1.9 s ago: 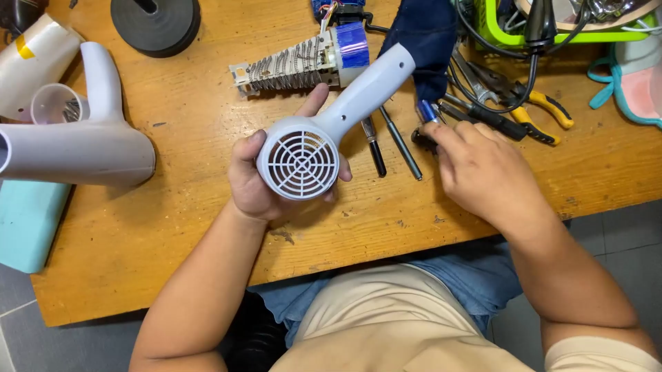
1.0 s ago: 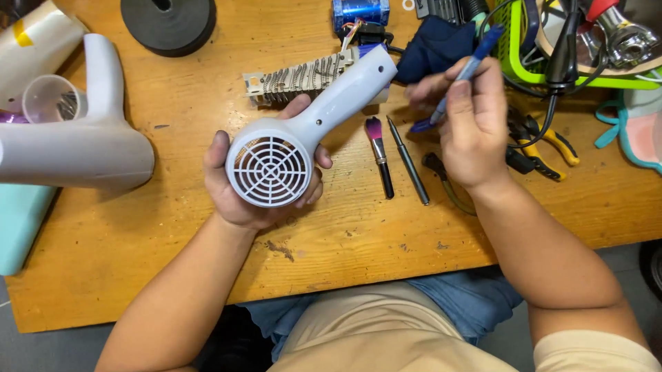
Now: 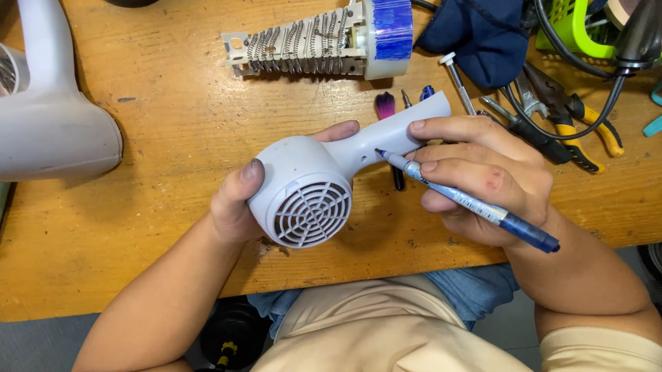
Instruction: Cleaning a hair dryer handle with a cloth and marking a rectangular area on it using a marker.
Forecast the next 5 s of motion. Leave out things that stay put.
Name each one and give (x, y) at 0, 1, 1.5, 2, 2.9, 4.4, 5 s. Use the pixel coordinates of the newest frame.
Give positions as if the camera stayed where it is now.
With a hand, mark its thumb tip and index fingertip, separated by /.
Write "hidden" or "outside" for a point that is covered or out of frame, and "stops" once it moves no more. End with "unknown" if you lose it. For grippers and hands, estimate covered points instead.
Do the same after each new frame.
lavender hair dryer rear shell with grille and handle: (339, 163) (340, 163) (339, 163) (334, 156) (356, 188) stops
blue marker pen: (468, 202) (470, 204) (468, 204) (517, 190) (486, 227) (482, 224) (490, 222)
left hand: (258, 170)/(349, 130) (259, 172)/(348, 129) (258, 172)/(348, 129) (248, 179)/(340, 118) (332, 241)/(376, 157) (342, 245)/(378, 157) (344, 249)/(379, 159)
right hand: (425, 200)/(424, 171) (428, 204)/(426, 176) (428, 204)/(424, 175) (480, 190)/(474, 154) (450, 224)/(452, 192) (444, 216)/(443, 185) (447, 217)/(446, 181)

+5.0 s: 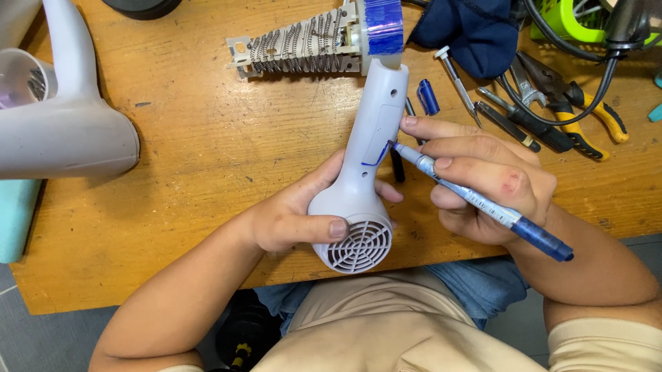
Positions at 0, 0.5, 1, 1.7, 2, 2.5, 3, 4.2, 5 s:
blue marker pen: (480, 200) (478, 209) (484, 199) (496, 192) (499, 190) (503, 188) (505, 188) (503, 190) (502, 194)
left hand: (344, 232)/(377, 150) (345, 234)/(382, 156) (344, 237)/(382, 157) (347, 241)/(382, 156) (346, 241)/(381, 160) (347, 241)/(382, 164) (348, 243)/(382, 166) (357, 241)/(381, 164) (360, 238)/(379, 155)
right hand: (439, 197)/(437, 163) (437, 210)/(436, 176) (448, 197)/(446, 169) (455, 186)/(456, 164) (454, 179)/(461, 159) (458, 173)/(467, 156) (463, 172)/(467, 157) (457, 178)/(458, 158) (457, 186)/(460, 163)

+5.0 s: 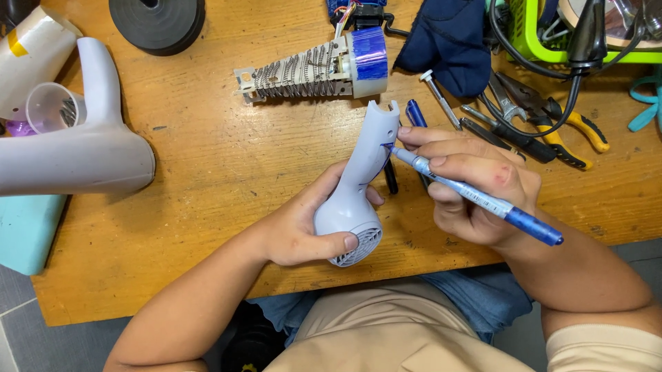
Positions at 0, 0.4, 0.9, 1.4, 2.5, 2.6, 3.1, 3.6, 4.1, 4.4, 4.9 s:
blue marker pen: (475, 195) (469, 196) (467, 196) (454, 201) (422, 213) (433, 210) (430, 208) (421, 215) (426, 211) (424, 207) (429, 205)
left hand: (354, 242)/(371, 167) (356, 242)/(371, 169) (356, 243)/(371, 168) (353, 240)/(369, 170) (349, 233)/(363, 161) (352, 235)/(364, 160) (353, 233)/(364, 161) (351, 230)/(361, 158) (352, 232)/(365, 161) stops
right hand: (436, 190)/(437, 169) (433, 198)/(435, 164) (428, 192)/(427, 167) (416, 202)/(416, 172) (389, 219)/(385, 186) (394, 211)/(393, 184) (392, 209)/(391, 184) (386, 214)/(388, 188) (392, 214)/(389, 187) (394, 214)/(389, 189) (399, 214)/(395, 187)

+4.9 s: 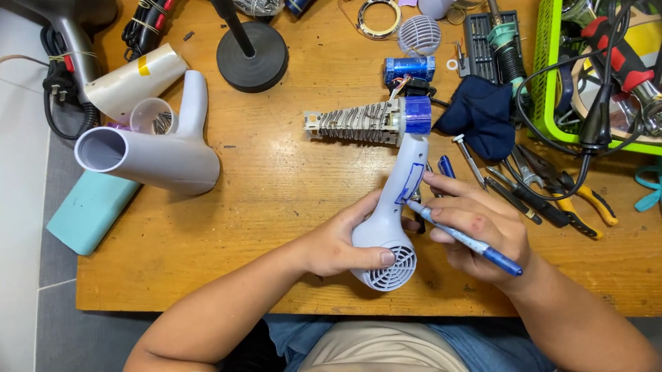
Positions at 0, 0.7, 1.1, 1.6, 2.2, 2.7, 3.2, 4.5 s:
left hand: (390, 260)/(407, 199) (390, 256)/(407, 196) (390, 262)/(408, 199) (387, 252)/(401, 192) (387, 254)/(405, 199) (383, 247)/(402, 201) stops
right hand: (436, 241)/(434, 219) (441, 232)/(440, 211) (439, 241)/(433, 223) (432, 240)/(427, 220) (443, 229)/(442, 210) (436, 226)/(435, 210) (435, 228)/(436, 216) (425, 236)/(425, 219)

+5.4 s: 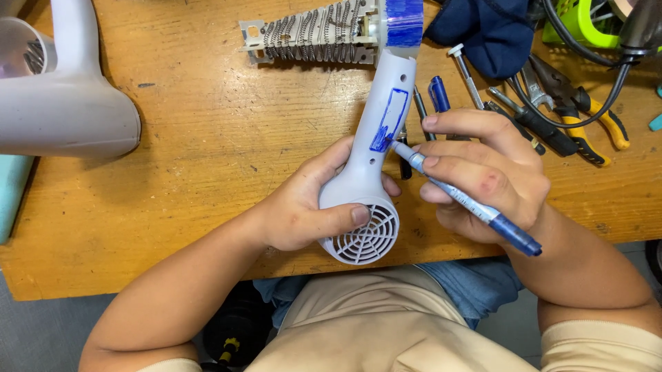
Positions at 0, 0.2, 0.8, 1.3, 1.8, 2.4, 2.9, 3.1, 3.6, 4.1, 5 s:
lavender hair dryer rear shell with grille and handle: (367, 164) (367, 164) (367, 164) (367, 163) (368, 164) (369, 167) (371, 170) (371, 172) stops
blue marker pen: (464, 197) (463, 198) (462, 199) (447, 207) (452, 204) (478, 186) (487, 183) (492, 184) (498, 176) (506, 174) (515, 164)
left hand: (366, 215)/(384, 150) (368, 217)/(386, 151) (370, 216)/(385, 147) (372, 216)/(385, 154) (374, 217)/(385, 153) (374, 222)/(387, 155) (374, 224)/(389, 160) (373, 227)/(388, 162) (369, 227)/(389, 162) (372, 233)/(392, 163) (372, 232)/(391, 163)
right hand: (428, 189)/(430, 164) (424, 189)/(427, 164) (422, 192)/(424, 166) (410, 203)/(408, 174) (412, 195)/(415, 169) (437, 182)/(435, 155) (442, 181)/(440, 153) (445, 184)/(442, 156) (455, 181)/(450, 153) (461, 176)/(456, 149) (474, 161)/(461, 142)

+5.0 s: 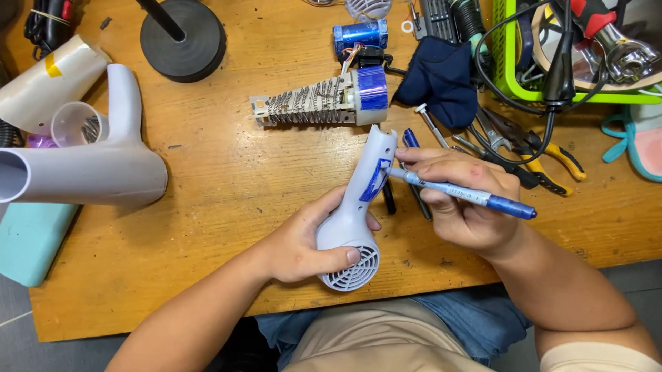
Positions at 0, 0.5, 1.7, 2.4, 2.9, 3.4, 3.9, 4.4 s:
blue marker pen: (460, 192) (451, 202) (450, 209) (440, 217) (442, 218) (447, 213) (448, 213) (433, 224)
left hand: (358, 256)/(372, 199) (355, 252)/(369, 191) (355, 251)/(370, 194) (351, 251)/(367, 191) (353, 251)/(369, 194) (353, 251)/(369, 196) (348, 250)/(367, 195) (346, 249)/(365, 190)
right hand: (429, 192)/(420, 178) (420, 206)/(414, 184) (416, 207)/(414, 187) (410, 219)/(403, 197) (410, 217)/(407, 195) (414, 208)/(411, 190) (416, 207)/(410, 192) (400, 224)/(397, 201)

